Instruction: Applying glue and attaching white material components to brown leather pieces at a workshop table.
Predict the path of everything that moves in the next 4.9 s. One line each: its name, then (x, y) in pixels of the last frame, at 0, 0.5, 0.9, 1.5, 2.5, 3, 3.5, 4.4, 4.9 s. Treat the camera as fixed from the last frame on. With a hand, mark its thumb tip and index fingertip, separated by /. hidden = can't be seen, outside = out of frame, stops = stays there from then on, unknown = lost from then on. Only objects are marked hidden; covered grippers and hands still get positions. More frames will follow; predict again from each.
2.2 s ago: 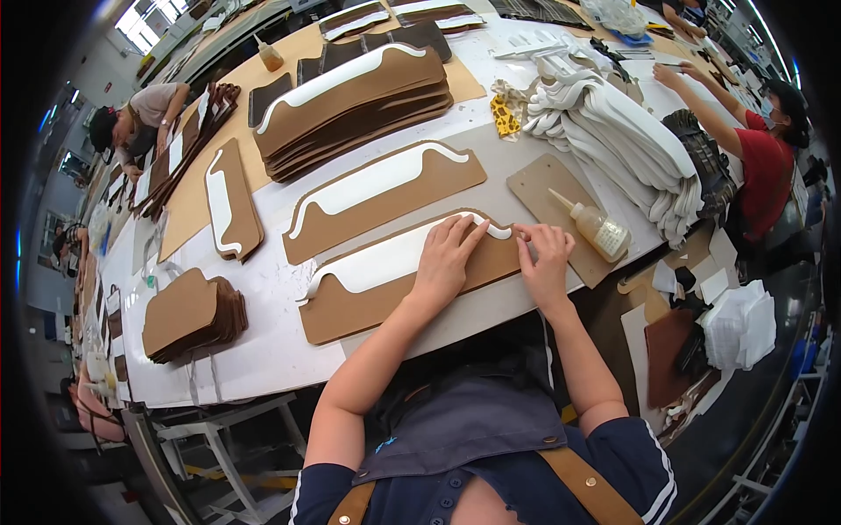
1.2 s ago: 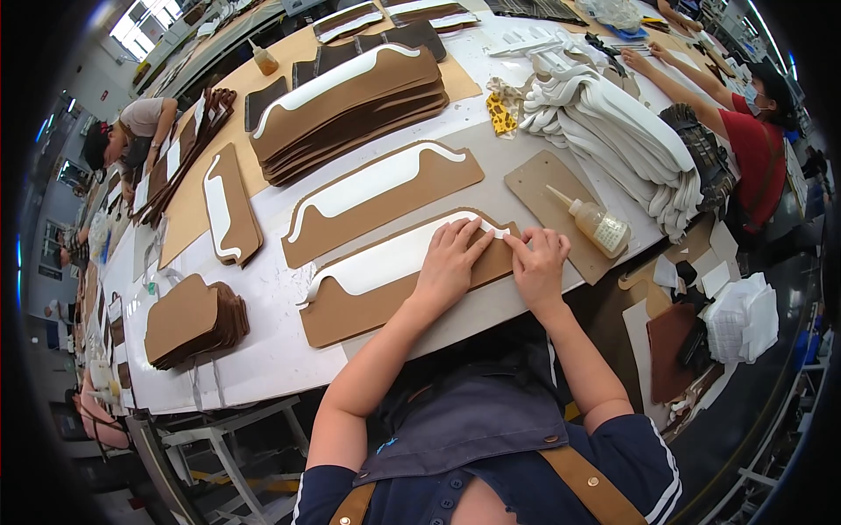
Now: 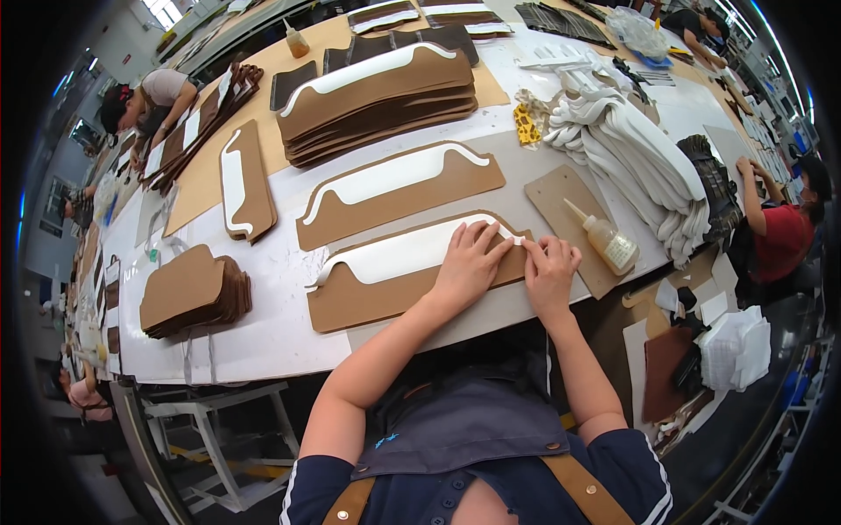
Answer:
left hand: (496, 259)/(509, 238) (496, 258)/(505, 235) (403, 254)/(396, 230) (335, 268)/(327, 268) (323, 300)/(309, 285) (326, 316)/(322, 296) (330, 317)/(326, 295) (326, 318)/(323, 297) (377, 280)/(362, 253)
right hand: (530, 254)/(526, 241) (533, 253)/(529, 240) (543, 252)/(542, 235) (415, 267)/(400, 251) (361, 279)/(342, 271) (365, 283)/(340, 278) (363, 285)/(337, 279) (365, 286)/(337, 281) (389, 278)/(372, 249)

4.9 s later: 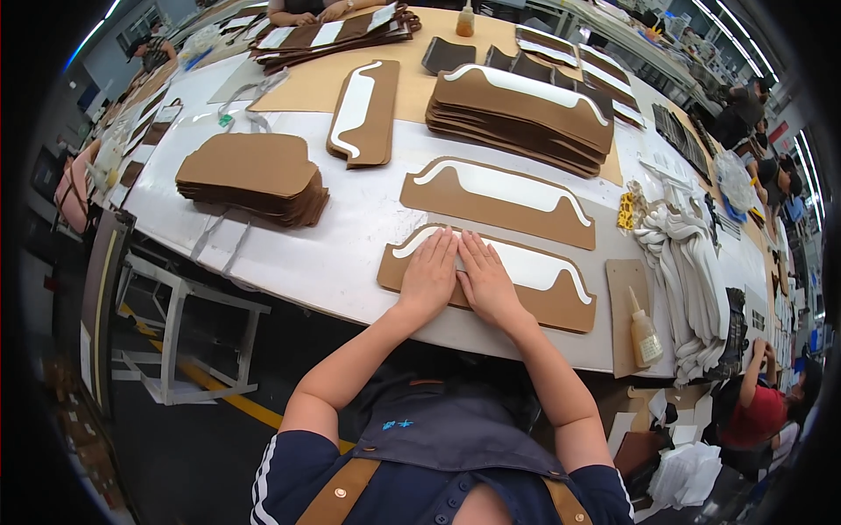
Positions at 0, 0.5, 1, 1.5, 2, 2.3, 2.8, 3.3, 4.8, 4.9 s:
left hand: (451, 267)/(454, 237) (476, 273)/(469, 240) (449, 278)/(442, 242) (408, 281)/(402, 248) (370, 263)/(368, 242) (371, 264)/(371, 243) (370, 264)/(374, 245) (371, 265)/(376, 248) unknown
right hand: (464, 271)/(464, 239) (508, 282)/(524, 253) (545, 285)/(556, 264) (524, 254)/(522, 243) (522, 252)/(521, 242) (520, 250)/(520, 242) stops

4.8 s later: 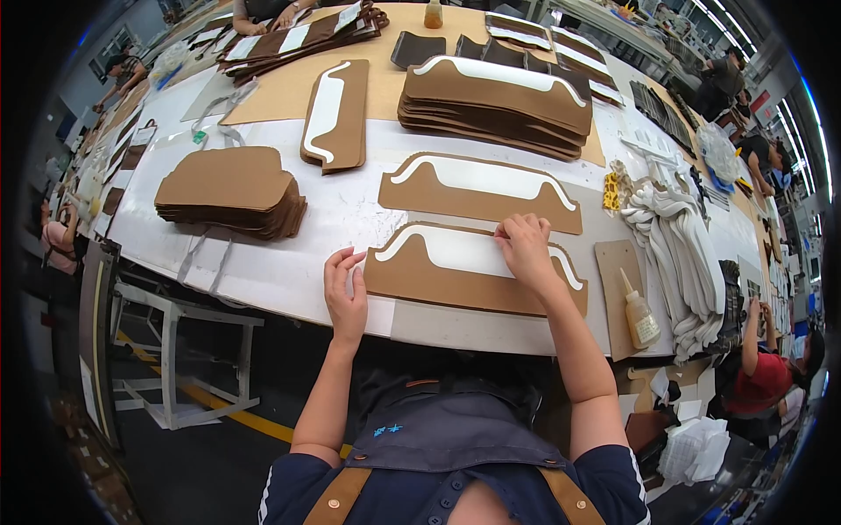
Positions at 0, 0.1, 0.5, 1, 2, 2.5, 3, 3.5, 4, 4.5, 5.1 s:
brown leather panel with white trim: (476, 269) (475, 269) (480, 241) (479, 193) stops
glue squeeze bottle with label: (640, 318) (640, 318) (640, 318) (640, 318) (640, 318) (634, 314) (633, 321) (618, 326) (618, 326) (609, 322) (597, 308)
right hand: (500, 239)/(501, 236) (500, 239)/(501, 235) (509, 206)/(513, 207) (502, 164)/(505, 163) (547, 257)/(554, 239) (639, 326)/(647, 323) (651, 329)/(658, 321) (620, 334)/(646, 325) (624, 332)/(645, 324) (602, 330)/(634, 321) (584, 315)/(624, 305)

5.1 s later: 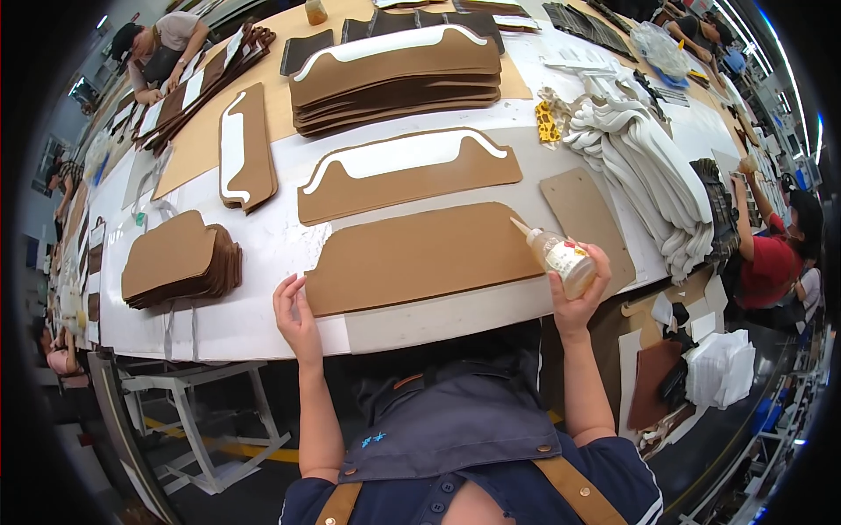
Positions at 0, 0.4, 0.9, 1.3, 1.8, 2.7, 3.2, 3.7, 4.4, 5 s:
glue squeeze bottle with label: (560, 259) (551, 251) (537, 246) (507, 248) (462, 253) (390, 255) (376, 254) (373, 269) (441, 218) (621, 255)
left hand: (299, 293)/(304, 279) (292, 301)/(295, 286) (298, 310)/(301, 297) (300, 308)/(306, 297) (303, 311)/(309, 299) (312, 313)/(314, 299) (310, 314)/(316, 301) (303, 316)/(300, 301) (299, 317)/(294, 302) (297, 315)/(298, 301)
right hand: (548, 269)/(590, 247) (539, 261)/(580, 237) (526, 256)/(566, 232) (499, 260)/(537, 231) (455, 267)/(487, 232) (393, 271)/(396, 232) (381, 273)/(380, 229) (377, 291)/(376, 241) (487, 225)/(486, 188) (647, 266)/(651, 260)

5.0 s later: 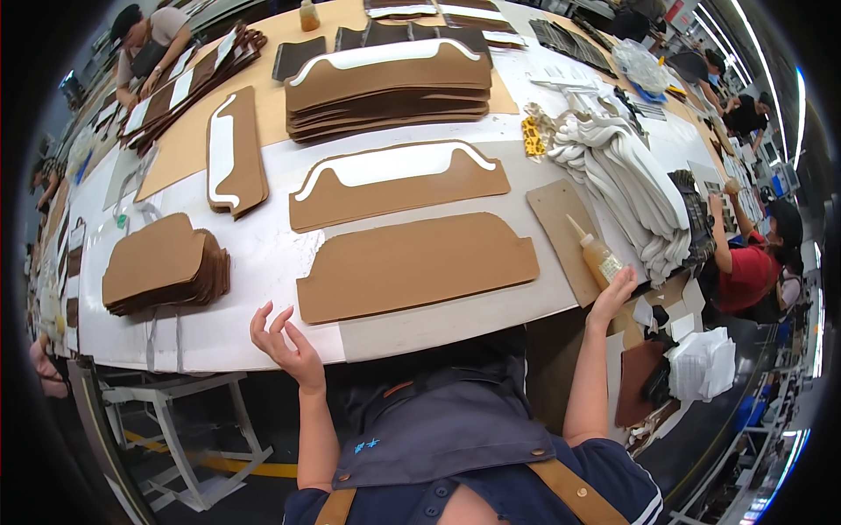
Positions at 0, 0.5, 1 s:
right hand: (627, 271)/(629, 266) (652, 181)/(657, 174) (651, 175)/(653, 170)

